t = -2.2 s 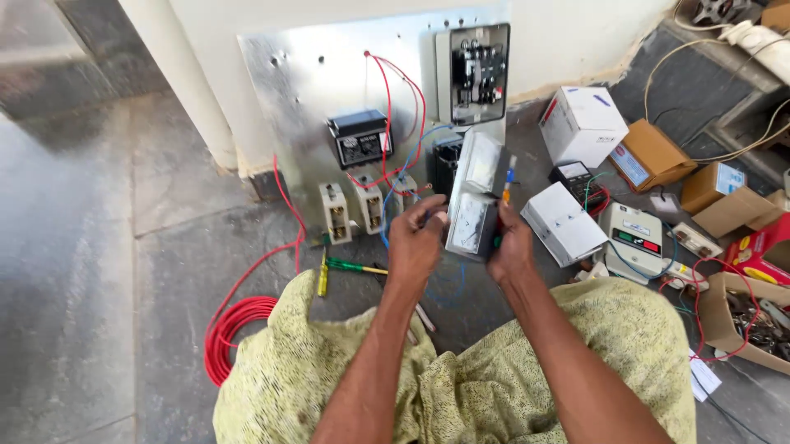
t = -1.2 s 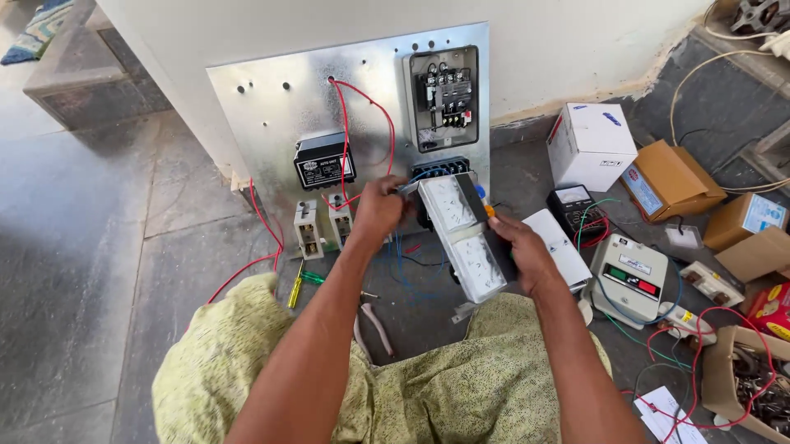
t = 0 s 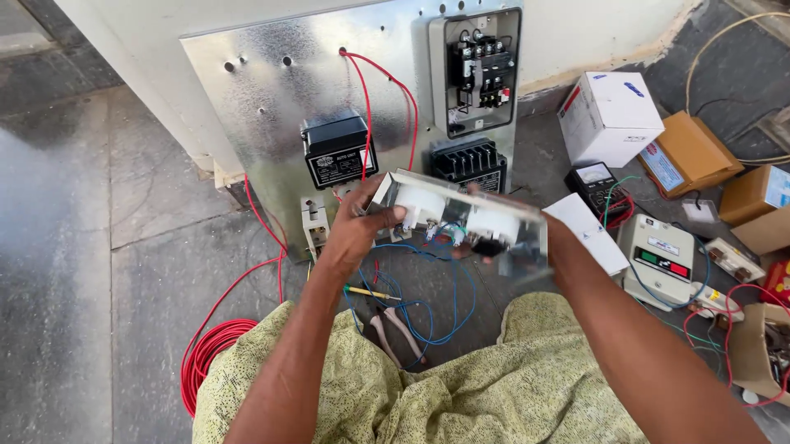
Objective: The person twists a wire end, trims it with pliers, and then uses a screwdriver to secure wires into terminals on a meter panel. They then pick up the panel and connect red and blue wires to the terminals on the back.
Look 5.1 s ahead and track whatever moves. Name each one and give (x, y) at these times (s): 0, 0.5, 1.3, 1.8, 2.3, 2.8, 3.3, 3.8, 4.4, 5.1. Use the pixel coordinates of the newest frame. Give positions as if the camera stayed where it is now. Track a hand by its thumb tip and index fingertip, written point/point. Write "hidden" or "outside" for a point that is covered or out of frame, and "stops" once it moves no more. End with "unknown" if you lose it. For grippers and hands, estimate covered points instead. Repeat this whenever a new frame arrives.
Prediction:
metal panel with two meters: (457, 222) (467, 174) (475, 170) (477, 166) (474, 165) (467, 164) (467, 165) (470, 165) stops
left hand: (403, 212)/(396, 178) (399, 199)/(401, 182) (430, 207)/(407, 174) (429, 207)/(406, 172) (423, 202)/(400, 173) (406, 190)/(397, 161) stops
right hand: (477, 187)/(448, 212) (609, 157)/(568, 157) (463, 189)/(458, 207) (486, 176)/(473, 201) (455, 187)/(459, 199) (444, 184)/(445, 201) (453, 177)/(443, 203) (449, 177)/(449, 201) (454, 179)/(444, 205) (453, 183)/(445, 207)

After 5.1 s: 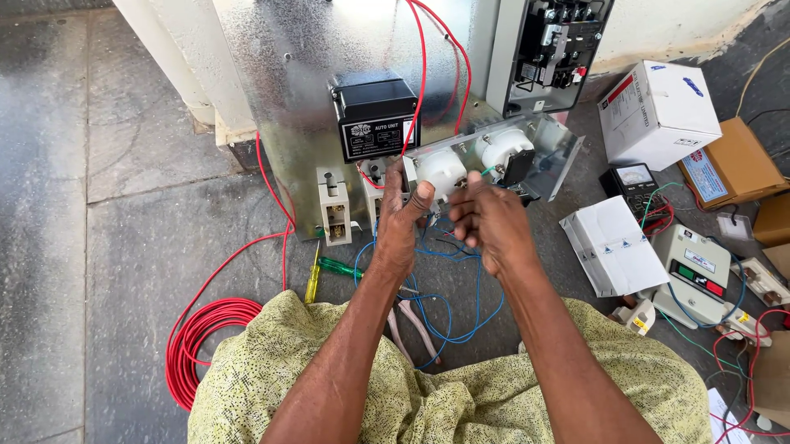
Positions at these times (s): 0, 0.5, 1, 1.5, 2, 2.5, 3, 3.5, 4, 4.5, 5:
metal panel with two meters: (488, 163) (489, 162) (488, 161) (486, 166) (483, 160) (497, 171) (502, 173) (506, 171) (506, 177) (506, 169) (507, 170)
small metal nut: hidden hidden (459, 184) (479, 255) (471, 285) (471, 285) (471, 285) (471, 285) hidden hidden hidden
left hand: (427, 186)/(411, 156) (429, 188)/(410, 157) (431, 188)/(417, 162) (424, 195)/(410, 166) (410, 190)/(408, 165) (448, 205)/(426, 169) (446, 210)/(425, 166) (448, 209)/(422, 162) (454, 213)/(425, 167) (444, 210)/(420, 162) (445, 211)/(416, 163)
right hand: (466, 176)/(457, 200) (468, 176)/(456, 200) (463, 183)/(461, 195) (475, 256)/(482, 265) (478, 260)/(481, 258) (446, 198)/(438, 222) (462, 201)/(445, 223) (467, 200)/(452, 218) (446, 203)/(439, 219) (469, 203)/(453, 217) (460, 199)/(454, 221)

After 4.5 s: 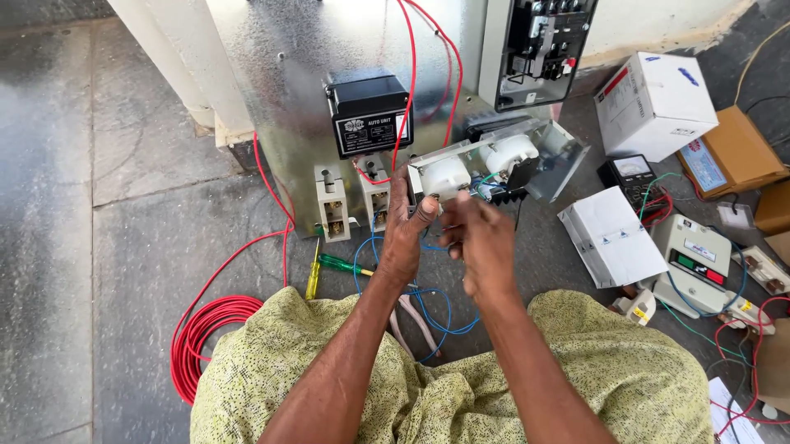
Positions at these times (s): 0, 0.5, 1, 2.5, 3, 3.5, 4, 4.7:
metal panel with two meters: (492, 164) (494, 165) (489, 165) (495, 164) (492, 165) (494, 166) (493, 167) (471, 168)
left hand: (432, 205)/(410, 161) (434, 206)/(407, 161) (428, 197)/(418, 162) (432, 203)/(416, 162) (428, 199)/(422, 164) (426, 206)/(419, 166) (429, 203)/(417, 164) (394, 190)/(405, 172)
right hand: (459, 198)/(444, 213) (450, 195)/(445, 217) (436, 198)/(431, 212) (437, 198)/(434, 214) (437, 198)/(426, 218) (445, 196)/(429, 221) (435, 202)/(430, 216) (463, 289)/(484, 292)

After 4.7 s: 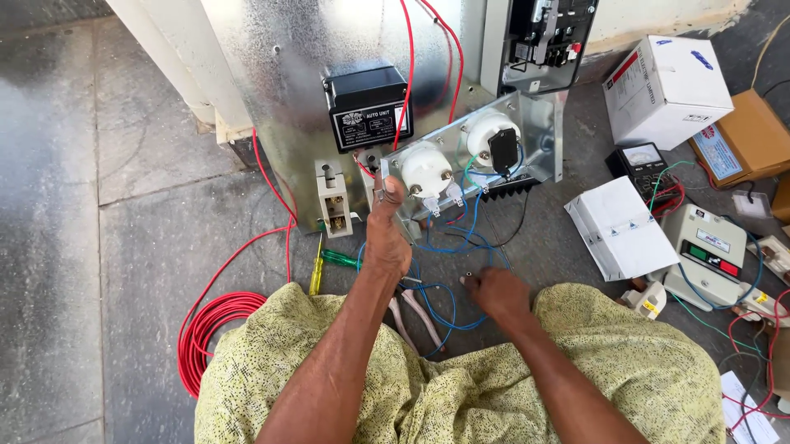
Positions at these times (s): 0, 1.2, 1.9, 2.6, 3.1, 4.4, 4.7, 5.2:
left hand: (388, 182)/(401, 163) (406, 192)/(395, 162) (421, 189)/(406, 163) (396, 183)/(390, 162) stops
right hand: (464, 280)/(485, 284) (445, 182)/(458, 166) (453, 189)/(466, 179) (493, 248)/(496, 243) (422, 209)/(431, 187) (416, 206)/(425, 185) (430, 200)/(439, 185) (449, 180)/(455, 166)

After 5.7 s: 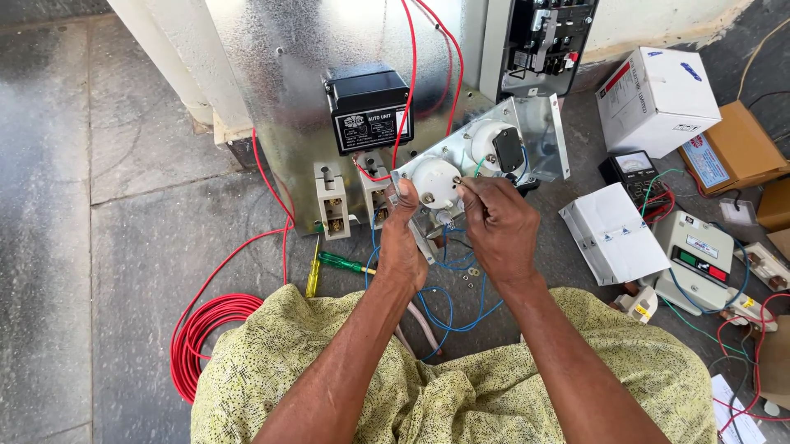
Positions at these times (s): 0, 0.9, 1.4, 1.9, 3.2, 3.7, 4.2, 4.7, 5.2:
metal panel with two meters: (476, 164) (481, 167) (477, 163) (467, 217) (442, 169) (367, 159) (376, 162) (411, 185) (375, 190)
red wire lead: (412, 79) (412, 79) (412, 79) (413, 93) (513, 41) (484, 62) (435, 70) (435, 70) (478, 40)
left hand: (400, 191)/(424, 184) (399, 187)/(432, 187) (398, 184)/(419, 175) (408, 179)/(418, 194) (370, 169)/(370, 166) (316, 204)/(343, 189) (372, 242)/(348, 214) (351, 211)/(393, 194) (379, 204)/(368, 184)
right hand: (460, 190)/(464, 179) (462, 182)/(470, 168) (461, 191)/(468, 178) (421, 136)/(435, 135) (559, 102)/(558, 100) (501, 152)/(501, 132) (398, 194)/(395, 195) (444, 191)/(429, 180) (492, 129)/(486, 93)

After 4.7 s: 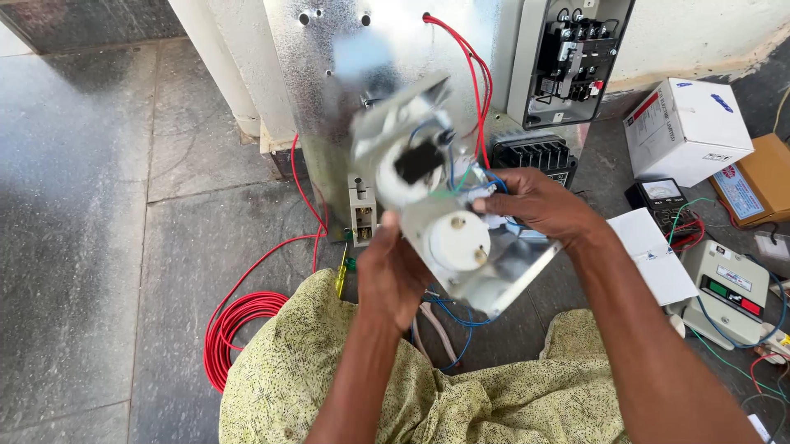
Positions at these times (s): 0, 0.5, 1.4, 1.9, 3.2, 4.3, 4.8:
metal panel with two meters: (444, 200) (410, 203) (418, 208) (418, 209) (410, 203) (407, 209) (400, 212)
red wire lead: (476, 92) (515, 68) (504, 95) (454, 123) (458, 124) (462, 120) (455, 124)
red wire lead: (490, 86) (490, 86) (490, 86) (490, 86) (490, 86) (510, 94) (537, 99)
left hand: (389, 221)/(426, 207) (414, 216)/(403, 197) (436, 232)/(421, 209) (438, 232)/(423, 209) (433, 228)/(410, 211) (424, 231)/(397, 208) (419, 233)/(394, 212)
right hand: (476, 207)/(461, 195) (525, 149)/(520, 116) (519, 153)/(512, 147) (462, 174)/(454, 174) (448, 204)/(464, 188) (490, 155)/(484, 160) (554, 129)/(535, 134)

